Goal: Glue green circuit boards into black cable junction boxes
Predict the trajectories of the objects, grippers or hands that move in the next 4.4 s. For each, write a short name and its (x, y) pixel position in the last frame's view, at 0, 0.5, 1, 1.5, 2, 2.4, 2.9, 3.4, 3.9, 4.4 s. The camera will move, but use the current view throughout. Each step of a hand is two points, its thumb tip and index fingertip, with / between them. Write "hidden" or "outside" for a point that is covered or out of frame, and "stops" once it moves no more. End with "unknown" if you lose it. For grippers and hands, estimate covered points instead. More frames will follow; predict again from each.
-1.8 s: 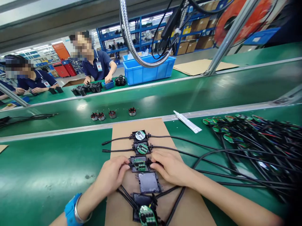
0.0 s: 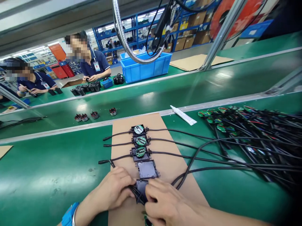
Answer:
white glue tube: (184, 116) (184, 116) (184, 116) (184, 116) (184, 116) (184, 116) (184, 116) (184, 116) (176, 116) (140, 126)
round green circuit board with black cables: (147, 186) (146, 174) (147, 169) stops
round green circuit board with black cables: (148, 222) (148, 222) (148, 222) (151, 199) (147, 188) (145, 188) (147, 188) (149, 189) (150, 185) (150, 185)
left hand: (132, 190)/(136, 187) (126, 177)/(133, 174) (127, 172)/(130, 171) (112, 195)/(118, 193) (107, 190)/(111, 191) (109, 186)/(108, 198) (120, 191)/(124, 189) (121, 187)/(123, 184) (142, 149)/(144, 148) (144, 132)/(143, 142)
right hand: (155, 214)/(157, 214) (156, 181)/(157, 172) (164, 167)/(160, 167) (177, 188)/(178, 194) (179, 190)/(183, 199) (178, 192)/(182, 203) (174, 191)/(173, 196) (177, 178)/(175, 181) (168, 114)/(175, 114) (146, 128)/(141, 125)

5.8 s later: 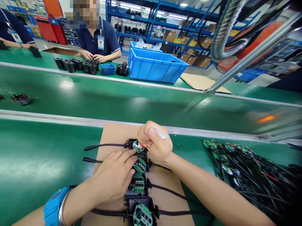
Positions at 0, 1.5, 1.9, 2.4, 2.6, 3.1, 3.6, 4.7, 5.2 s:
white glue tube: (153, 137) (155, 150) (162, 154) (163, 151) (160, 149) (168, 180) (145, 175) (153, 174) (150, 172)
left hand: (132, 170)/(139, 159) (128, 194)/(141, 182) (127, 192)/(140, 180) (126, 191)/(140, 181) (126, 191)/(140, 181) outside/(139, 209) outside/(142, 207) outside/(142, 209) (118, 223)/(139, 210)
right hand: (150, 128)/(148, 140) (156, 136)/(156, 152) (160, 139)/(162, 156) (163, 137)/(163, 153) (159, 135)/(159, 151) (170, 160)/(169, 179) (140, 157)/(146, 176) (150, 157)/(157, 177) (141, 160)/(144, 175)

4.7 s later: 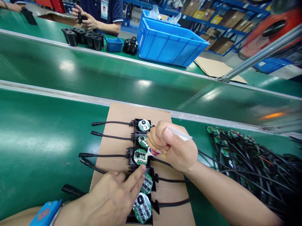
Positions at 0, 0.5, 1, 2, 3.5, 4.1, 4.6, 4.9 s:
white glue tube: (167, 142) (158, 142) (190, 166) (174, 184) (167, 217) outside (180, 220) outside
left hand: (125, 199)/(144, 175) (123, 184)/(141, 176) (124, 186)/(141, 183) outside/(145, 205) outside outside outside outside
right hand: (166, 128)/(169, 147) (155, 131)/(154, 146) (248, 156)/(220, 175) (181, 179)/(181, 201) outside outside outside outside

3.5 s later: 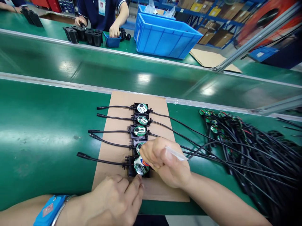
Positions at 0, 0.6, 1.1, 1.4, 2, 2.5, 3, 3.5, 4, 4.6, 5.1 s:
white glue tube: (160, 158) (174, 169) (169, 161) (172, 172) (140, 137) (184, 99) (185, 106) stops
left hand: (133, 200)/(145, 186) (132, 199)/(143, 185) (130, 197)/(143, 184) (131, 194)/(143, 183) (173, 146)/(156, 136) (145, 145)/(143, 142) (120, 164)/(122, 167) (127, 166)/(127, 169) (123, 165)/(127, 167) (121, 165)/(128, 165) (130, 177)/(140, 174)
right hand: (166, 151)/(163, 164) (180, 161)/(178, 175) (175, 153)/(174, 167) (185, 175)/(182, 185) (190, 206)/(191, 176) (200, 93)/(199, 89) (169, 171)/(163, 171) (164, 180)/(160, 186) (147, 182)/(138, 166) (149, 182)/(139, 168) (159, 173)/(157, 179)

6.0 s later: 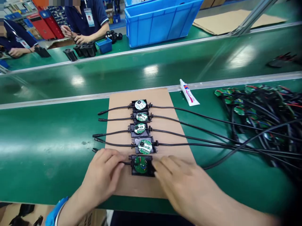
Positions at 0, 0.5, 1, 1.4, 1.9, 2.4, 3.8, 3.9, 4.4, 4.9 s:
left hand: (122, 166)/(130, 161) (125, 157)/(130, 157) (129, 149)/(133, 149) (133, 147)/(134, 150) (130, 147)/(136, 146) (129, 148)/(133, 148) (136, 158)/(152, 146) (136, 157)/(153, 147) (126, 133)/(131, 130) (127, 130)/(130, 132)
right hand: (159, 173)/(151, 166) (145, 173)/(139, 164) (172, 154)/(170, 159) (166, 151)/(163, 155) (153, 153)/(148, 151) (152, 154)/(146, 152) (160, 147)/(159, 148) (161, 145)/(159, 149) (161, 131)/(155, 129) (160, 130)/(156, 132)

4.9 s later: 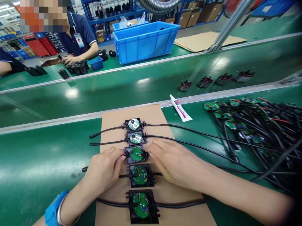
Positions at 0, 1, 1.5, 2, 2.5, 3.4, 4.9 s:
left hand: (121, 157)/(123, 157) (121, 156)/(123, 160) (119, 154)/(118, 163) (117, 170)/(127, 154) (130, 160)/(137, 160) (130, 164)/(141, 156) (123, 138)/(126, 139)
right hand: (156, 155)/(151, 156) (148, 158)/(138, 154) (147, 157)/(139, 154) (148, 157)/(137, 153) (151, 153)/(151, 156) (150, 155)/(148, 160) (150, 140)/(143, 137)

